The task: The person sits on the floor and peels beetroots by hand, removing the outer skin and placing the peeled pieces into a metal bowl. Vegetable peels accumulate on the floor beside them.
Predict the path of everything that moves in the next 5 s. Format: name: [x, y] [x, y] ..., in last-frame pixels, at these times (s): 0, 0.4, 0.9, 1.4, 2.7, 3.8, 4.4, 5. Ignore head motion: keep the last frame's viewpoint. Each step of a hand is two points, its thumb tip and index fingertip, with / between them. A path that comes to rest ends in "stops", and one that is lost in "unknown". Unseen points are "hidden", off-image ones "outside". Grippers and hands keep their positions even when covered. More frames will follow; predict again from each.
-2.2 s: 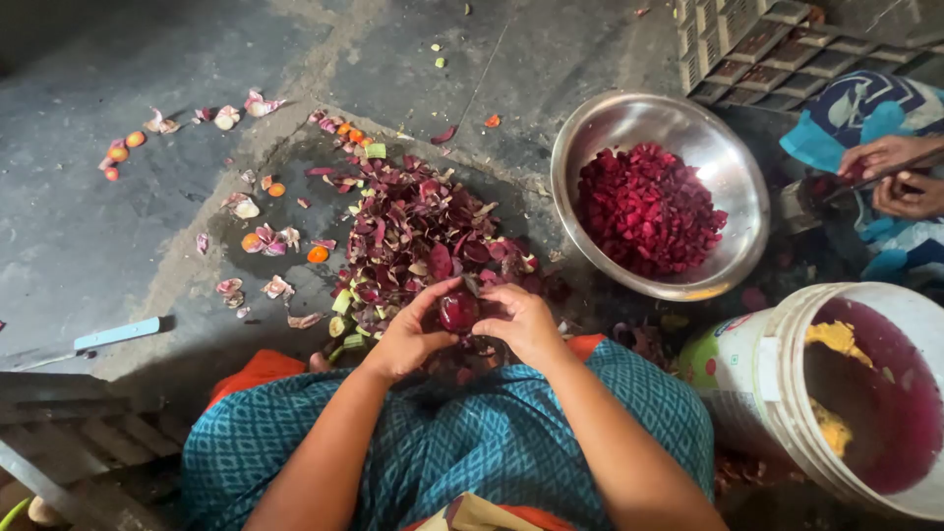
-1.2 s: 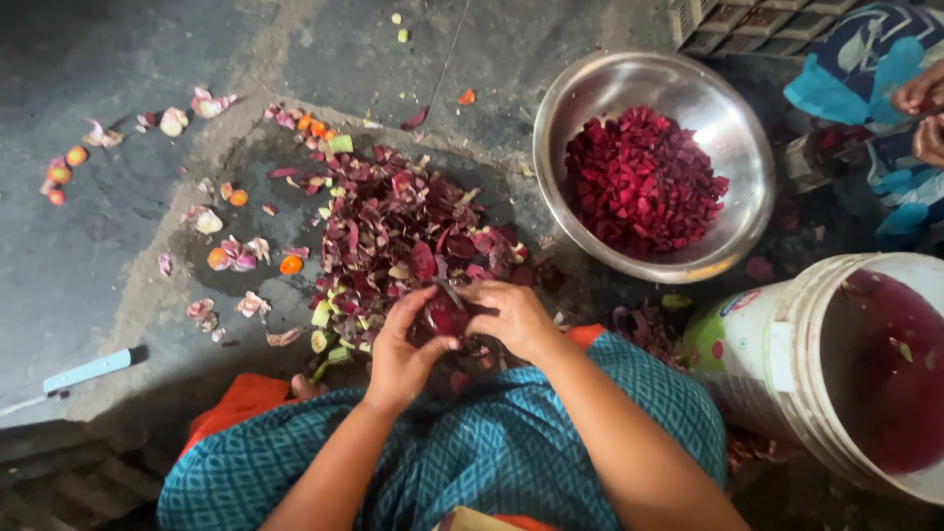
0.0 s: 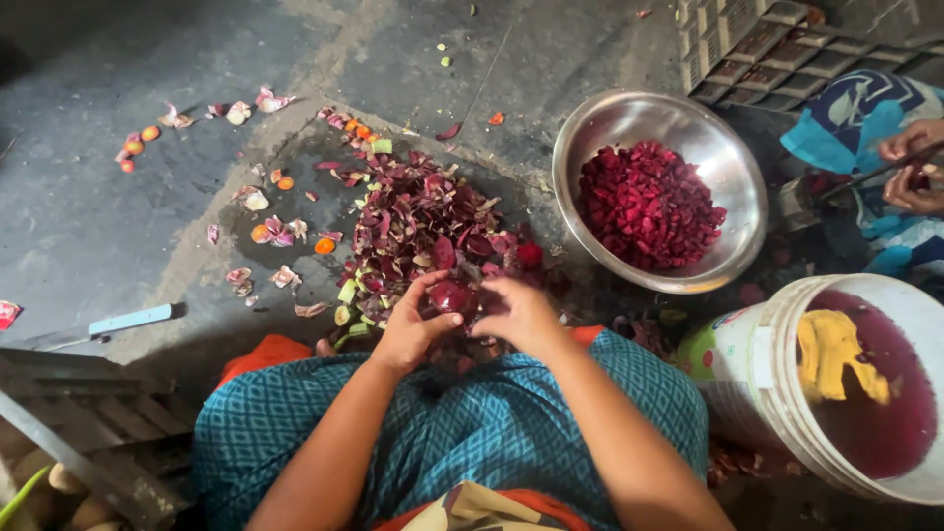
peeled red beetroot: [451, 298] [471, 304] [472, 302] [473, 303] [467, 308] [465, 305] [458, 293] [468, 302]
left hand: [458, 319]/[447, 271] [460, 323]/[454, 280] [464, 324]/[452, 280] [462, 307]/[454, 289] [473, 335]/[460, 287] [464, 333]/[462, 289] [459, 313]/[454, 269] [468, 323]/[461, 277]
right hand: [476, 330]/[477, 285] [481, 328]/[476, 284] [486, 322]/[481, 282] [480, 292]/[470, 275] [491, 329]/[492, 309] [482, 310]/[485, 288] [477, 295]/[477, 286] [485, 306]/[481, 287]

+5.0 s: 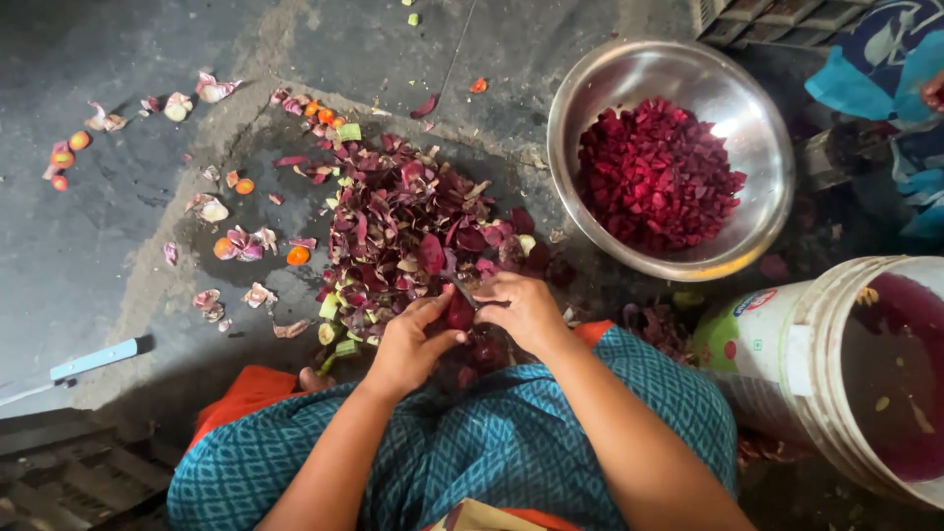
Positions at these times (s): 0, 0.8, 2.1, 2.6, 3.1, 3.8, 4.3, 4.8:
peeled red beetroot: [459, 311] [436, 313] [459, 312] [448, 295] [418, 264] [467, 315] [455, 310] [441, 297]
left hand: [461, 336]/[449, 283] [423, 313]/[427, 276] [459, 330]/[447, 302] [453, 312]/[441, 291] [420, 278]/[412, 259] [458, 329]/[454, 307] [459, 315]/[452, 305] [451, 296]/[446, 290]
right hand: [478, 314]/[473, 292] [482, 292]/[481, 282] [478, 329]/[469, 293] [471, 297]/[462, 275] [487, 270]/[487, 247] [478, 323]/[474, 297] [476, 307]/[472, 294] [467, 283]/[463, 281]

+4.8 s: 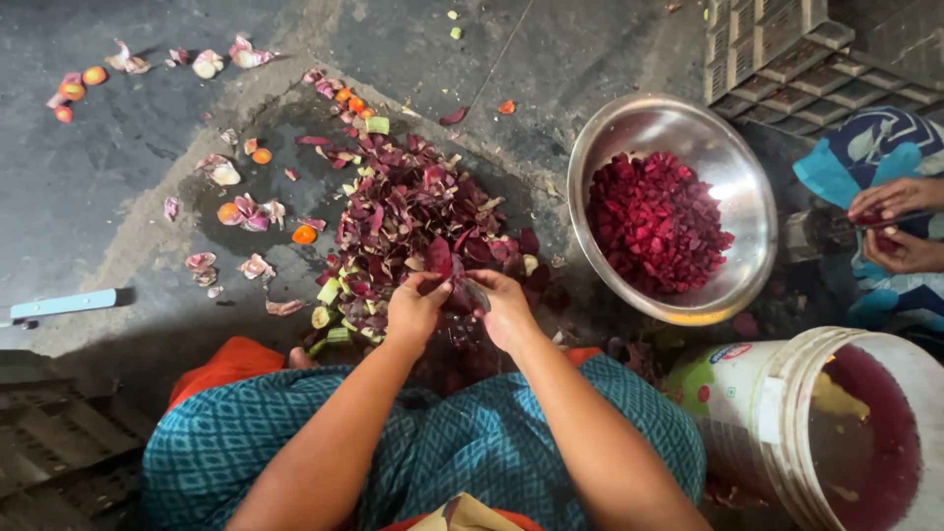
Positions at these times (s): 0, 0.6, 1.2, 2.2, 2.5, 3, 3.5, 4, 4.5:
peeled red beetroot: [438, 285] [432, 276] [462, 300] [437, 281] [461, 300] [457, 303] [444, 294] [442, 305] [459, 324]
left hand: [449, 285]/[443, 280] [444, 286]/[436, 277] [456, 311]/[453, 293] [449, 294]/[450, 277] [458, 311]/[456, 295] [463, 308]/[455, 299] [449, 292]/[445, 286] [452, 303]/[446, 296] [463, 349]/[458, 308]
right hand: [466, 275]/[461, 273] [475, 280]/[470, 271] [473, 313]/[474, 289] [470, 279]/[463, 273] [473, 320]/[469, 294] [482, 308]/[480, 281] [469, 291]/[463, 281] [471, 305]/[467, 291] [478, 339]/[468, 310]

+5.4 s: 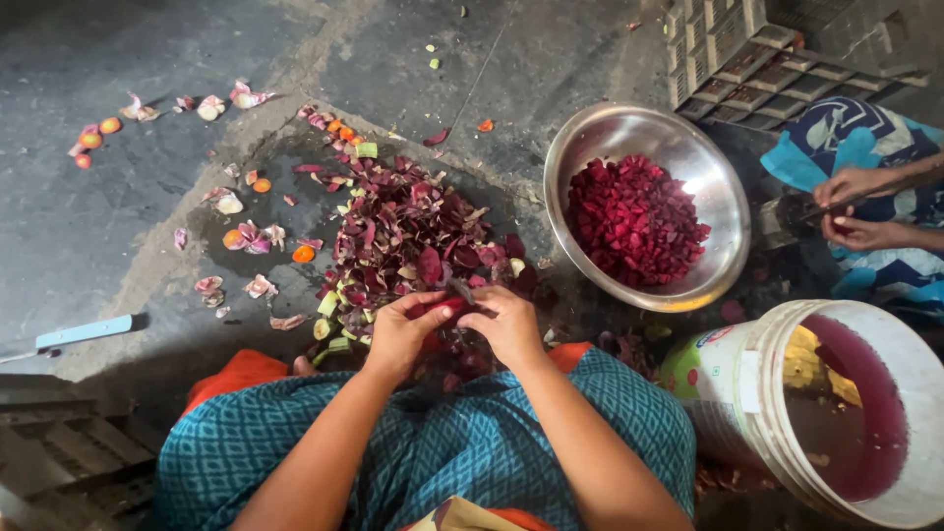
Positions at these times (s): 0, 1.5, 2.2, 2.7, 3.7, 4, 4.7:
right hand: [464, 324]/[468, 301] [464, 315]/[466, 302] [463, 305]/[463, 292] [470, 320]/[467, 302] [466, 321]/[470, 298] [461, 312]/[466, 296] [466, 328]/[468, 294]

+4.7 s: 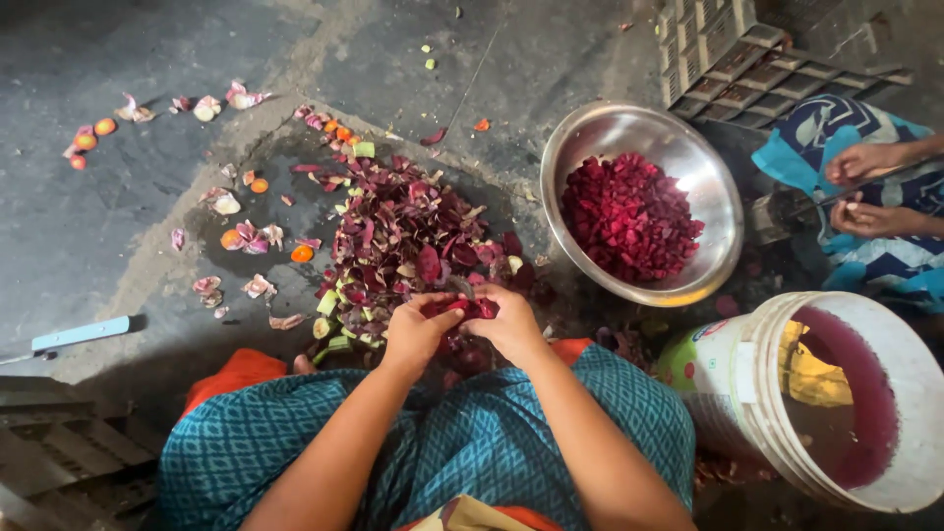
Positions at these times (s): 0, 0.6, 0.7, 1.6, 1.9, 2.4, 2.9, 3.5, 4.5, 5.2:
peeled red beetroot: [454, 308] [445, 302] [441, 301] [451, 305] [443, 303] [447, 307] [448, 308] [439, 303] [436, 326] [457, 308]
left hand: [458, 313]/[456, 299] [450, 304]/[447, 296] [447, 302]/[443, 293] [460, 306]/[449, 302] [451, 299]/[448, 296] [447, 308]/[448, 302] [457, 308]/[454, 302] [443, 304]/[443, 305] [423, 315]/[443, 285] [464, 332]/[459, 292]
right hand: [463, 329]/[463, 296] [457, 304]/[457, 288] [456, 303]/[456, 286] [465, 311]/[466, 293] [456, 302]/[454, 290] [461, 308]/[458, 296] [465, 323]/[466, 293] [451, 309]/[458, 283] [629, 227]/[640, 204] [605, 250]/[611, 222]

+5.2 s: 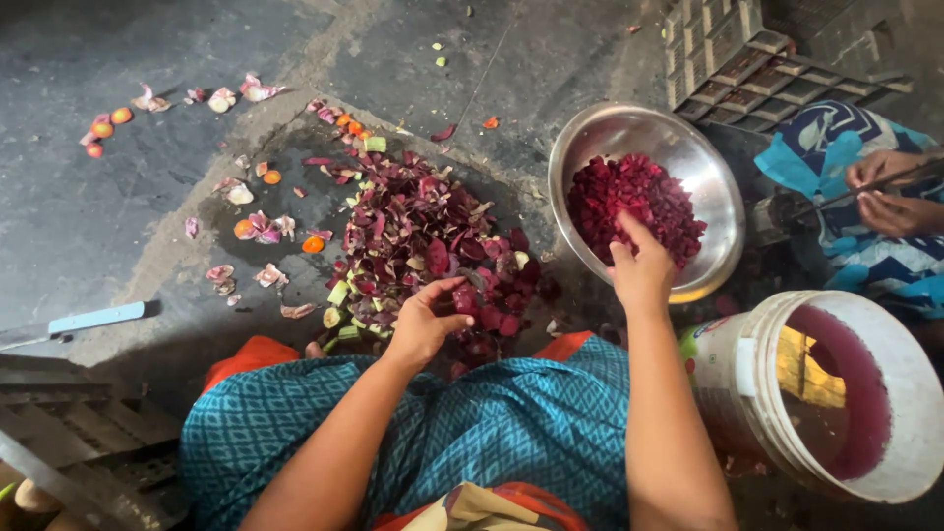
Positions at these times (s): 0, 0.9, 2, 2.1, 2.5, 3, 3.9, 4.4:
left hand: [470, 322]/[465, 283] [454, 303]/[455, 288] [460, 306]/[449, 282] [461, 304]/[450, 282] [458, 298]/[452, 285] [461, 298]/[453, 280] [468, 318]/[464, 288] [467, 308]/[457, 284]
right hand: [611, 246]/[617, 218] [483, 311]/[482, 296] [472, 295]/[471, 291] [473, 294]/[471, 289] [484, 283]/[477, 281] [476, 300]/[472, 287] [477, 320]/[480, 287] [475, 306]/[469, 288]

